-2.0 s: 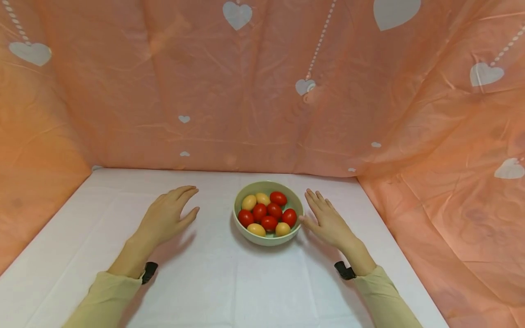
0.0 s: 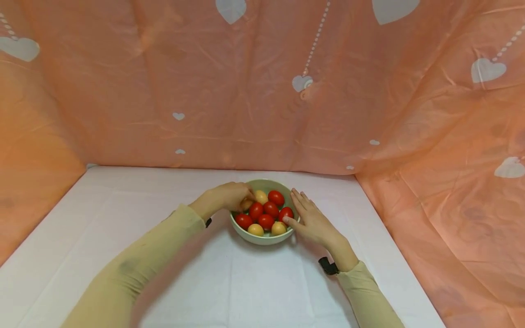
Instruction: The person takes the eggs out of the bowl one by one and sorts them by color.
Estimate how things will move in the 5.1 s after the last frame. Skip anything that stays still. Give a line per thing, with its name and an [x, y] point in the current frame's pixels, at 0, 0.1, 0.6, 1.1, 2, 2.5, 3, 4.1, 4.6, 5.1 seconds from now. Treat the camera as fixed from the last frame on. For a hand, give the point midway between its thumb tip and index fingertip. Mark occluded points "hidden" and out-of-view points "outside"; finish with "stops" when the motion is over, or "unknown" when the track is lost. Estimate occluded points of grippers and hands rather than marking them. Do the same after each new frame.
yellow egg: [246, 204] [246, 204] [246, 204] [247, 201] [246, 191] [232, 187] [212, 189] [164, 207] [141, 210] [134, 212]
left hand: [246, 206] [247, 206] [247, 207] [246, 203] [245, 194] [232, 191] [213, 192] [163, 209] [140, 212] [135, 213]

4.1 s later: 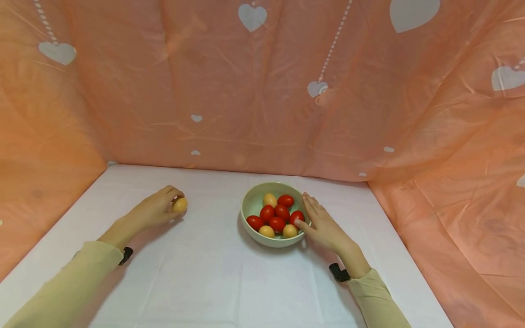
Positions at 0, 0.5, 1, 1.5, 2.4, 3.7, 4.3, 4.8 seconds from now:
yellow egg: [180, 205] [158, 207] [152, 208] stops
left hand: [178, 207] [157, 208] [152, 210] [151, 209] [149, 209] [212, 184] [247, 185] [267, 195]

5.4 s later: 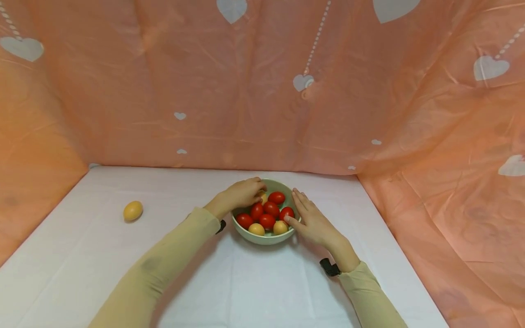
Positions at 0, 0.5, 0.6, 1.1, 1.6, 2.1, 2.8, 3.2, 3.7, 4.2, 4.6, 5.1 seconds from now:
yellow egg: [262, 198] [263, 198] [263, 199] [262, 199] [260, 197] [257, 190] [240, 187] [226, 187] [206, 193] [186, 200] [173, 205] [153, 209]
left hand: [260, 196] [261, 200] [261, 200] [260, 200] [258, 196] [255, 191] [240, 187] [225, 187] [204, 195] [184, 201] [170, 206] [153, 208]

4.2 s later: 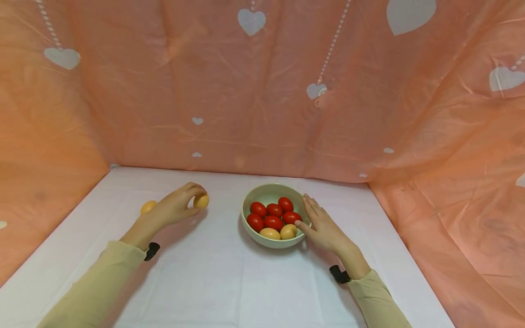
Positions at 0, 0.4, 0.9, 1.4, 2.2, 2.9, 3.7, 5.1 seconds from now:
yellow egg: [201, 200] [189, 205] [170, 208] stops
left hand: [198, 202] [185, 206] [169, 208] [166, 210] [171, 200] [217, 191] [272, 213] [288, 231]

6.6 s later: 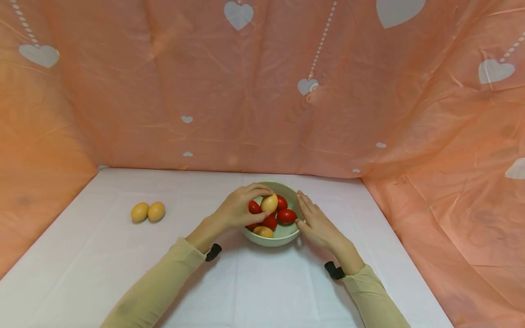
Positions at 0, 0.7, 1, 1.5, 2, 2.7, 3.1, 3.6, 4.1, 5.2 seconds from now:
yellow egg: [269, 204] [236, 199] [222, 202] [199, 207] [182, 209] [172, 211] [172, 212] [172, 212] hidden [172, 212]
left hand: [267, 206] [235, 201] [219, 204] [196, 208] [180, 209] [171, 212] [171, 213] [172, 210] [195, 202] [256, 210]

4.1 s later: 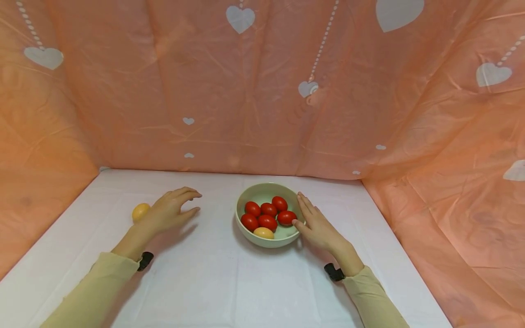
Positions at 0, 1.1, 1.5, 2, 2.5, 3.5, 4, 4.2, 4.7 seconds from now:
yellow egg: [263, 233] [263, 233] [263, 233] [268, 234] [272, 232] [270, 222] [262, 210] [254, 204] [235, 196]
left hand: [196, 203] [257, 211] [265, 225] [266, 234] [269, 233] [267, 222] [260, 210] [253, 204] [235, 195]

